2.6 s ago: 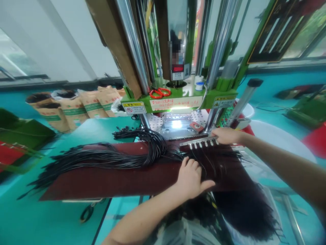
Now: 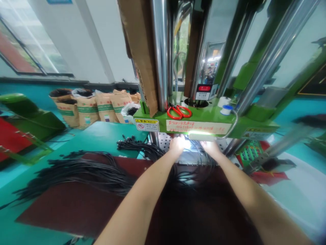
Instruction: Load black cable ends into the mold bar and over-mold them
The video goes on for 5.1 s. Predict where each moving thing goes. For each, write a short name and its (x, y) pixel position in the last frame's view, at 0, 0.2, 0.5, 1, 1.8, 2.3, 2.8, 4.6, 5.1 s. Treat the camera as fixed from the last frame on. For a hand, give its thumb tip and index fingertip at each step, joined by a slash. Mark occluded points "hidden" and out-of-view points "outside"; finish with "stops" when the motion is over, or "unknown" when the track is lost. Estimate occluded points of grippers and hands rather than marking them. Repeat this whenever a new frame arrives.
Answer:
metal mold bar: (194, 140) (194, 141) (193, 140) (194, 140) hidden hidden (191, 139) hidden (187, 136)
small bunch of black cables: (196, 170) (194, 170) (194, 168) (195, 169) (193, 170) (190, 175) (192, 167) (204, 178) (204, 178)
left hand: (182, 142)/(182, 139) (191, 138)/(189, 139) (187, 140)/(187, 140) (189, 137)/(189, 137) (189, 139)/(190, 141) (189, 137)/(189, 140) (188, 139)/(188, 137) outside/(206, 235) unknown

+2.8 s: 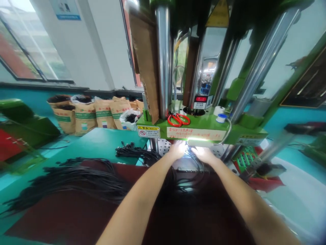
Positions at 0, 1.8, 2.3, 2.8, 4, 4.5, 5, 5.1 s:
small bunch of black cables: (191, 174) (202, 181) stops
left hand: (187, 146)/(187, 144) outside/(205, 241) unknown

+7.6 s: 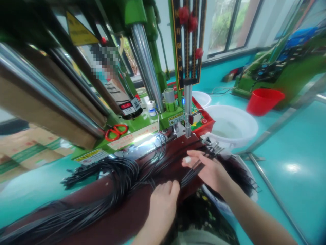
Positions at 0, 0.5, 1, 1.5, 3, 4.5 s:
metal mold bar: hidden hidden hidden hidden (174, 147) (184, 154)
small bunch of black cables: (188, 177) (196, 190) (197, 189) (189, 188) (172, 180) (180, 189)
left hand: (169, 189)/(176, 183) (182, 182)/(183, 179) (179, 195)/(183, 197) (195, 186)/(192, 190) (172, 162)/(174, 167) (189, 168)/(187, 173)
right hand: (199, 154)/(191, 152) (202, 169)/(198, 171) (207, 166)/(200, 166) (181, 165)/(174, 159) (180, 149)/(179, 150) (193, 162)/(190, 158)

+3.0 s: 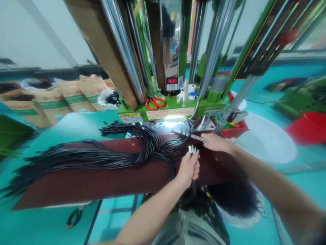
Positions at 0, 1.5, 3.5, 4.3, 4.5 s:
metal mold bar: (199, 139) (210, 149) (206, 153) (205, 153) (202, 154)
small bunch of black cables: (194, 167) (197, 178) (194, 178) stops
left hand: (199, 152)/(198, 156) (213, 164)/(208, 167) (203, 156)/(198, 160) (204, 155)/(201, 164) (203, 156)/(200, 164)
right hand: (205, 143)/(203, 143) (219, 160)/(214, 155) (216, 165)/(210, 158) (217, 164)/(209, 158) (215, 167)/(208, 159)

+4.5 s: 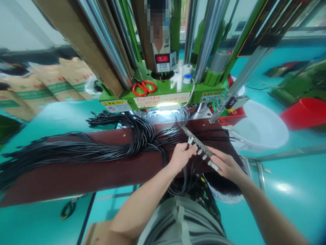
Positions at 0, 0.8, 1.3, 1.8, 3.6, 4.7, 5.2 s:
metal mold bar: (198, 143) (201, 144) (201, 142) (197, 146) (202, 145) (207, 139) (206, 136)
small bunch of black cables: (186, 169) (186, 167) (186, 165) (187, 166) (192, 161) (174, 167) (169, 164)
left hand: (198, 146)/(195, 154) (194, 141)/(190, 150) (178, 136)/(181, 142) (186, 140)/(182, 148) (193, 131)/(194, 133) (174, 151)/(174, 152) (113, 161)/(109, 146)
right hand: (211, 156)/(203, 148) (211, 155)/(204, 148) (212, 153)/(205, 147) (210, 155)/(203, 149) (218, 165)/(214, 151) (213, 151)/(211, 144) unknown

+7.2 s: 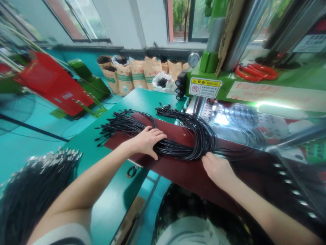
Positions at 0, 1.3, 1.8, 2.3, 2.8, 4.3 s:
small bunch of black cables: (250, 148) (250, 148) (250, 148) (244, 140) (241, 145) (258, 139)
large bundle of black cables: (158, 142) (156, 137) (151, 139) (155, 136) stops
left hand: (157, 158)/(168, 137) (147, 143)/(145, 145) (141, 143)/(142, 145) (246, 129)/(239, 127) (259, 138)/(260, 135) (262, 126)/(266, 125)

